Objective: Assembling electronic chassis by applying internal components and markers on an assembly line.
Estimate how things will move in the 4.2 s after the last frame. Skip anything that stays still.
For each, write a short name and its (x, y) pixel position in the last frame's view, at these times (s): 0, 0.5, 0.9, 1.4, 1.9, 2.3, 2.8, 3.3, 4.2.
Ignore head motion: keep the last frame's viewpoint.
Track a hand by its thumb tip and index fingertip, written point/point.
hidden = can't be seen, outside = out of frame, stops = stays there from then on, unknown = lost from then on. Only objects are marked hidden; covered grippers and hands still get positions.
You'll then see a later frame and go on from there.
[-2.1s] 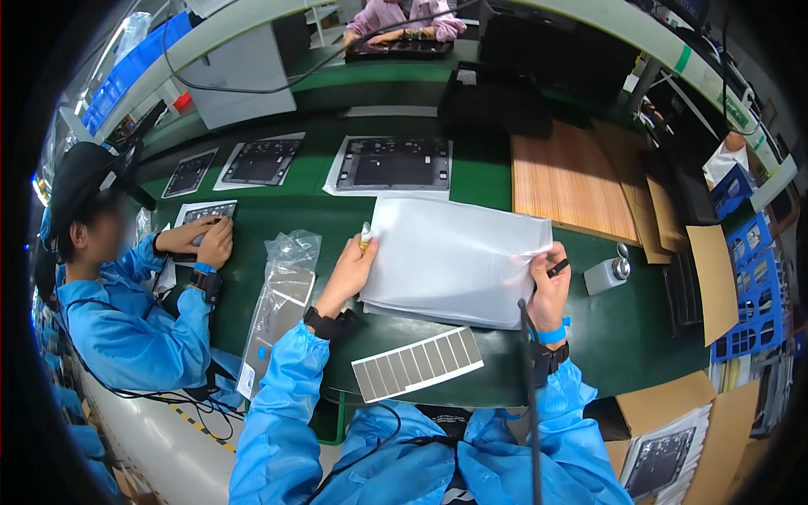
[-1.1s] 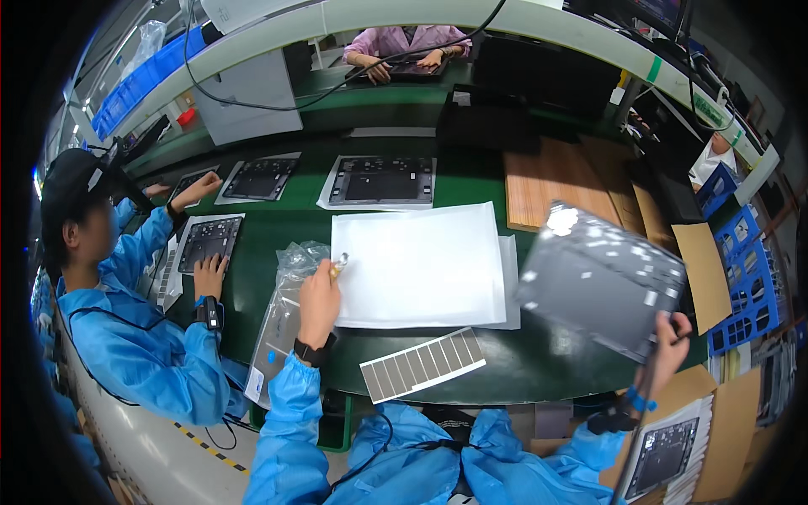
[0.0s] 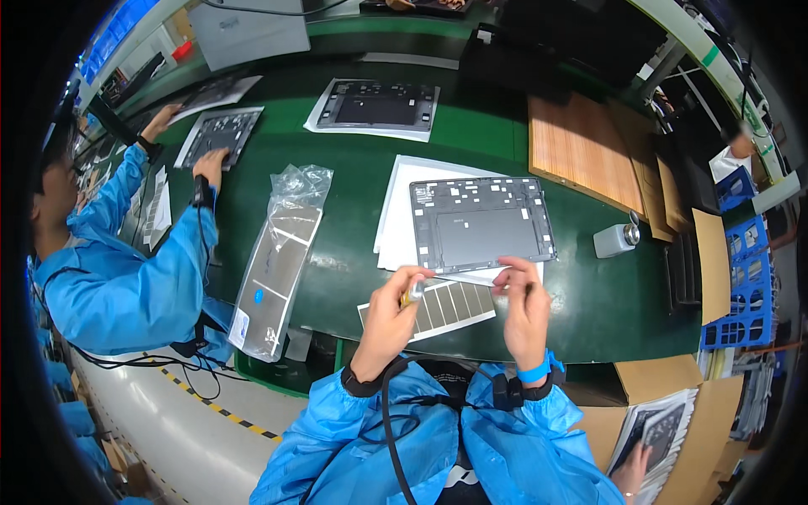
yellow and white marker: (413, 292) (497, 197) (457, 192) (461, 189) (448, 243) (331, 362) (402, 365) (405, 361) hidden
black tweezers: hidden (515, 234) (485, 181) (485, 179) (500, 263) (509, 304) (516, 344) (475, 334) (473, 330)
sheet of gray adhesive strips: (429, 309) (429, 309) (429, 309) (429, 309) (429, 309) (428, 314) (449, 316) stops
left hand: (428, 284)/(425, 273) (460, 275)/(448, 217) (417, 253)/(423, 221) (410, 248)/(419, 216) (430, 291)/(428, 232) (365, 337)/(378, 322) (401, 348)/(426, 329) (406, 343)/(433, 325) unknown
right hand: (512, 273)/(496, 274) (485, 217)/(476, 225) (466, 188)/(477, 201) (470, 184)/(482, 199) (467, 259)/(459, 266) (446, 341)/(435, 309) (526, 327)/(502, 330) (457, 337)/(459, 326) (456, 327)/(457, 326)

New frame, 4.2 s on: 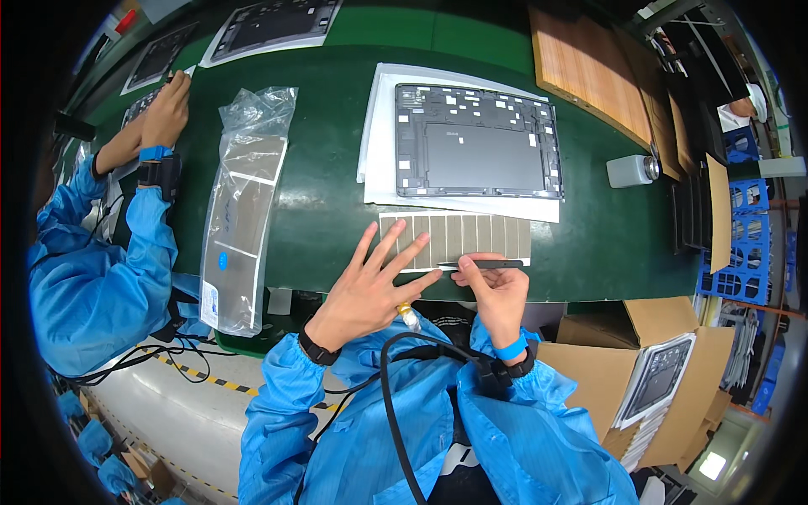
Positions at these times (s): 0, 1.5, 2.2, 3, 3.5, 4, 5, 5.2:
yellow and white marker: hidden (509, 140) (510, 140) (511, 141) (514, 139) (386, 120) (512, 153) (512, 154)
black tweezers: (484, 264) (567, 118) (568, 119) (567, 119) (570, 117) (562, 120) (573, 127) (574, 126)
right hand: (464, 262)/(464, 259) (557, 112)/(554, 115) (555, 113)/(552, 116) (555, 112)/(552, 116) (565, 108)/(560, 119) (548, 120)/(556, 131) (565, 115)/(561, 126) (564, 114)/(559, 124)

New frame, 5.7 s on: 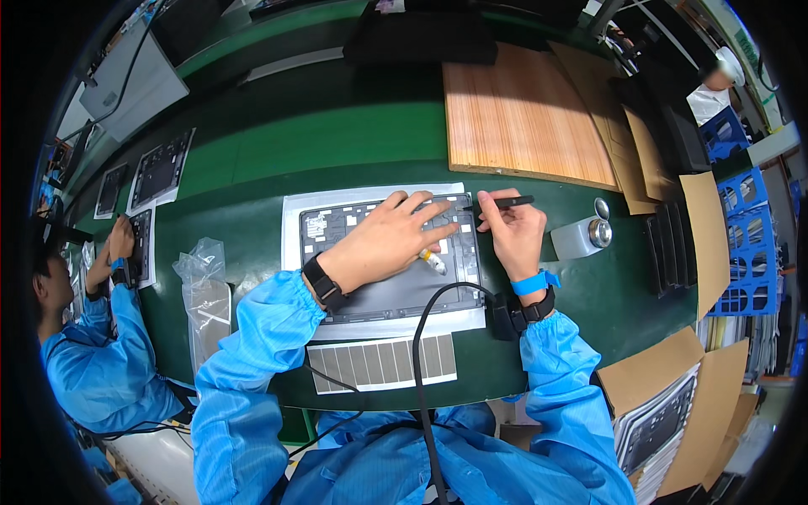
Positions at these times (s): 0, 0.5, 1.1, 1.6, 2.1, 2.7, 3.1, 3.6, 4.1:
yellow and white marker: (432, 260) (438, 250) (446, 244) (439, 244) (292, 258) (253, 156) (243, 121) (298, 234) (253, 233)
black tweezers: (502, 203) (500, 201) (499, 201) (523, 200) (482, 218) (476, 218) (462, 252) (438, 226) (450, 239)
dark gray tablet chassis: (390, 260) (390, 260) (390, 260) (390, 260) (393, 259) (333, 179) (310, 115) (288, 119) (288, 119)
white protective sleeve: (385, 263) (385, 263) (385, 263) (385, 263) (385, 264) (329, 189) (305, 127) (276, 135) (276, 135)
white protective sleeve: hidden hidden hidden hidden hidden (370, 259) (370, 259) (362, 248) (352, 242)
left hand: (435, 250)/(455, 227) (437, 240)/(453, 214) (445, 231)/(456, 209) (439, 232)/(452, 207) (290, 266)/(283, 251) (252, 158)/(247, 161) (236, 127)/(232, 129) (294, 249)/(278, 246) (266, 232)/(269, 243)
right hand: (482, 196)/(484, 202) (480, 197)/(483, 203) (480, 195)/(483, 203) (508, 190)/(509, 208) (477, 223)/(476, 201) (469, 221)/(479, 222) (450, 255)/(472, 254) (431, 236)/(449, 229) (431, 233)/(436, 216)

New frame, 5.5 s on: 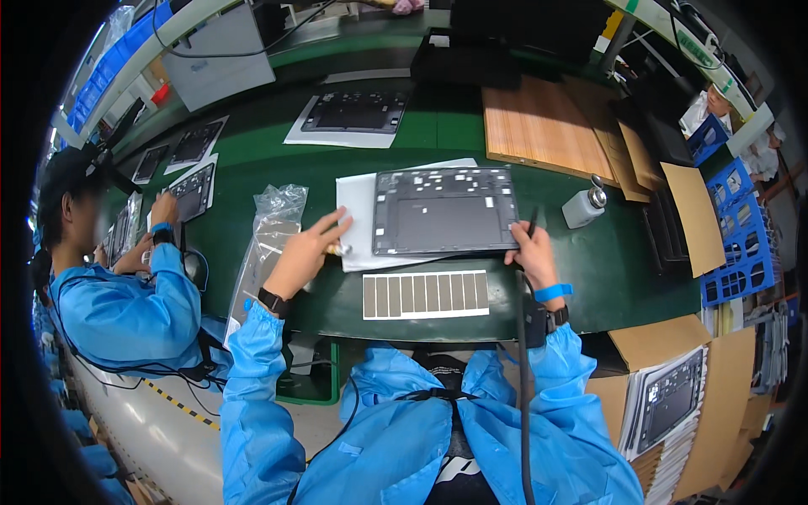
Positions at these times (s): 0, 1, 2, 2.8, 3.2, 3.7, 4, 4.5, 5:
yellow and white marker: (337, 250) (398, 220) (415, 183) (379, 288) (361, 349) (373, 349) (374, 349) (373, 349) (361, 343)
black tweezers: (532, 226) (417, 238) (430, 171) (469, 298) (451, 306) (447, 315) (446, 314) (445, 311) (498, 293)
dark gray tablet chassis: (446, 211) (427, 218) stops
left hand: (321, 244)/(348, 212) (408, 265)/(392, 206) (383, 228)/(386, 197) (293, 311)/(306, 296) (362, 332)/(383, 307) (380, 330)/(401, 308) (381, 331)/(401, 308) (381, 330)/(401, 307) (373, 327)/(393, 303)
right hand: (514, 223)/(509, 233) (398, 239)/(398, 232) (426, 178)/(435, 180) (450, 290)/(446, 292) (436, 307)/(441, 305) (432, 307)/(436, 308) (433, 305)/(436, 308) (430, 304)/(435, 307) (487, 282)/(487, 283)

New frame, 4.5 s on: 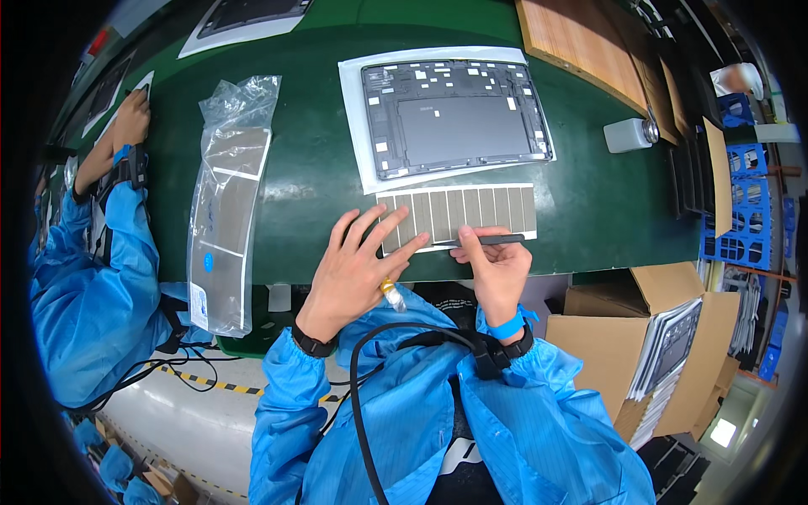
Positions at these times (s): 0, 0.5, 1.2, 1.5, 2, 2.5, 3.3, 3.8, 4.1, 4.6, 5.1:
yellow and white marker: (393, 295) (380, 293) (484, 109) (484, 106) (486, 108) (495, 108) (333, 47) (331, 26) (330, 7) (401, 168) (550, 198)
black tweezers: (484, 240) (562, 226) (547, 82) (544, 80) (544, 80) (581, 79) (520, 96) (508, 112) (431, 193) (646, 357) (633, 373)
white protective sleeve: (444, 119) (444, 119) (444, 119) (444, 119) (444, 119) (444, 119) (406, 83) (381, 5) outside stops
dark gray tablet chassis: (453, 117) (453, 117) (453, 117) (453, 117) (453, 117) (453, 117) (411, 82) outside outside stops
sheet of gray adhesive strips: (456, 217) (464, 212) (464, 212) (464, 212) (464, 212) (464, 212) (464, 212) (464, 212) (448, 163) (496, 175) (496, 175)
stack of tablet chassis with white sleeves: (672, 350) (672, 350) (672, 350) (672, 350) (672, 350) (672, 350) (672, 350) (672, 350) (672, 350) (672, 350) (659, 326)
left hand: (397, 266)/(428, 237) (391, 267)/(421, 234) (473, 92)/(504, 75) (472, 90)/(505, 72) (472, 92)/(505, 75) (477, 93)/(503, 78) (325, 59)/(312, 57) outside (350, 18)/(356, 32) (430, 166)/(432, 166) (533, 195)/(567, 188)
right hand: (465, 231)/(467, 233) (550, 212)/(546, 212) (537, 72)/(533, 81) (534, 69)/(532, 78) (533, 69)/(531, 78) (566, 65)/(564, 72) (516, 97)/(525, 89) (512, 111)/(515, 103) (441, 208)/(444, 174) (639, 358)/(647, 342) (636, 360)/(623, 371)

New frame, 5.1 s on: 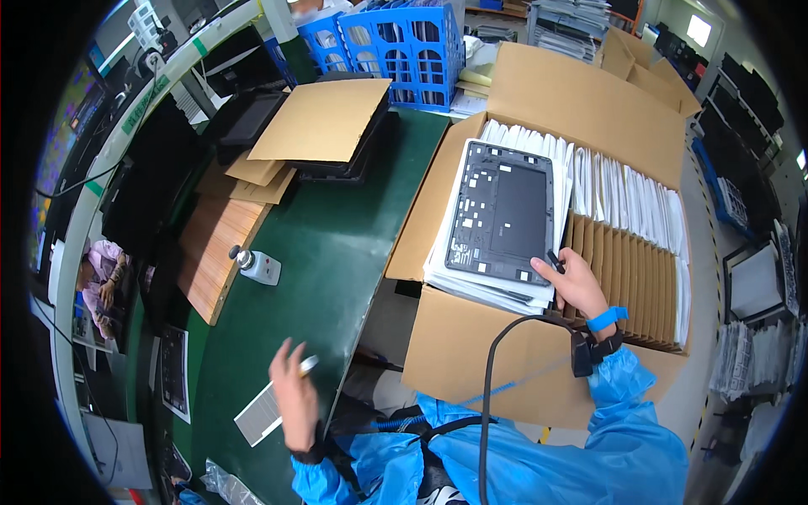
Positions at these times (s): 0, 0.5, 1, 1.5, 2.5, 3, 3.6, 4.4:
yellow and white marker: (307, 365) (297, 400) (303, 403) (403, 256) (310, 344) (345, 300) (464, 202) (256, 368)
black tweezers: (555, 261) (573, 239) (571, 244) (570, 250) hidden hidden hidden hidden
stack of tablet chassis with white sleeves: (501, 217) (507, 216) (523, 206) (513, 219) (514, 207) (557, 203) (546, 215) (339, 338)
left hand: (300, 380)/(302, 347) (292, 409)/(285, 386) (298, 406)/(290, 386) (409, 268)/(410, 270) (324, 353)/(329, 358) (348, 328)/(360, 334) (464, 223)/(466, 221) (268, 387)/(289, 367)
right hand: (534, 261)/(552, 271) (555, 250)/(549, 252) (580, 233)/(566, 236) (552, 255)/(554, 253) (558, 221)/(548, 227) (600, 226)/(582, 233) (595, 243)/(574, 247) (406, 356)/(401, 334)

